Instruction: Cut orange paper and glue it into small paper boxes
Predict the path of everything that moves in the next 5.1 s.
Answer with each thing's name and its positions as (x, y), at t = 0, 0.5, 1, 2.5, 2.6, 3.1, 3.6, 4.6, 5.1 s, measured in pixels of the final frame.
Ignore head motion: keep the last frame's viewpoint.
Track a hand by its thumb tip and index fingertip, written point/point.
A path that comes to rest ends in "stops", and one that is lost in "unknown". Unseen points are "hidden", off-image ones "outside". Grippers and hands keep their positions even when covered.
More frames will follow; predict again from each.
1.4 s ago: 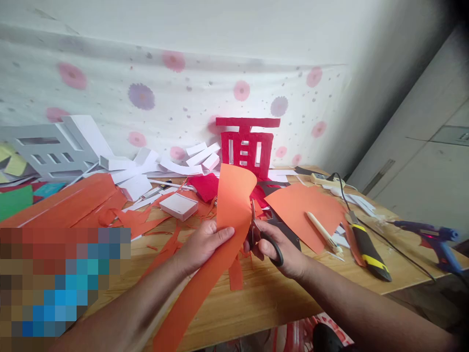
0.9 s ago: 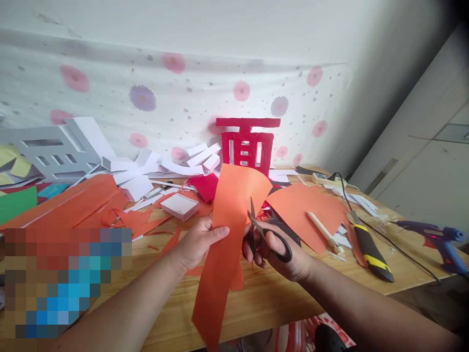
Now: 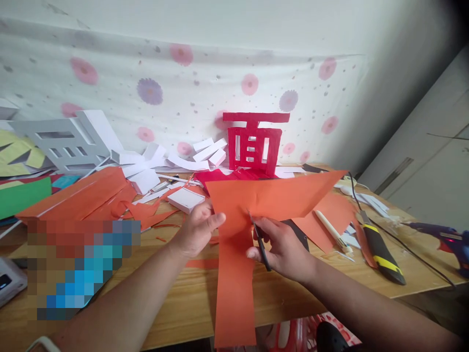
black-handled scissors: (259, 242) (257, 235) (254, 231) (261, 233) (261, 234) (262, 236) (266, 226) (286, 250) (349, 246)
long orange paper strip: (235, 262) (235, 264) (235, 260) (234, 265) (233, 265) (231, 267) (238, 267) (205, 206) (205, 206)
rectangular orange paper piece: (302, 193) (278, 195) (259, 186) (268, 190) (269, 190) (280, 195) (276, 197) (253, 231) (282, 185)
left hand: (226, 214)/(234, 206) (226, 208)/(216, 221) (225, 207)/(216, 219) (231, 209)/(224, 217) (231, 210)/(228, 215) (233, 211)/(229, 214) (237, 218)/(233, 223) (242, 226)/(247, 197) (266, 199)/(261, 201)
right hand: (243, 253)/(249, 235) (243, 237)/(247, 238) (238, 237)/(250, 238) (249, 239)/(250, 239) (248, 239)/(249, 240) (254, 245)/(251, 246) (252, 230)/(247, 227) (280, 267)/(282, 263) (334, 259)/(319, 241)

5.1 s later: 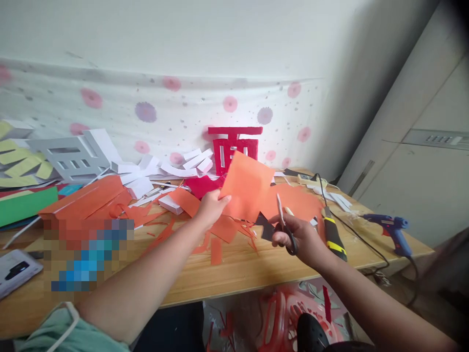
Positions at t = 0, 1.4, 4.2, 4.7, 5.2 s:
black-handled scissors: (284, 226) (267, 206) hidden hidden (215, 243)
rectangular orange paper piece: (246, 186) (216, 189) (203, 183) (184, 213) (18, 241)
left hand: (234, 197)/(232, 199) (214, 199)/(216, 207) (196, 201)/(205, 213) (168, 234)/(151, 267) (27, 270)/(23, 271)
right hand: (269, 234)/(269, 226) (253, 209)/(253, 206) unknown

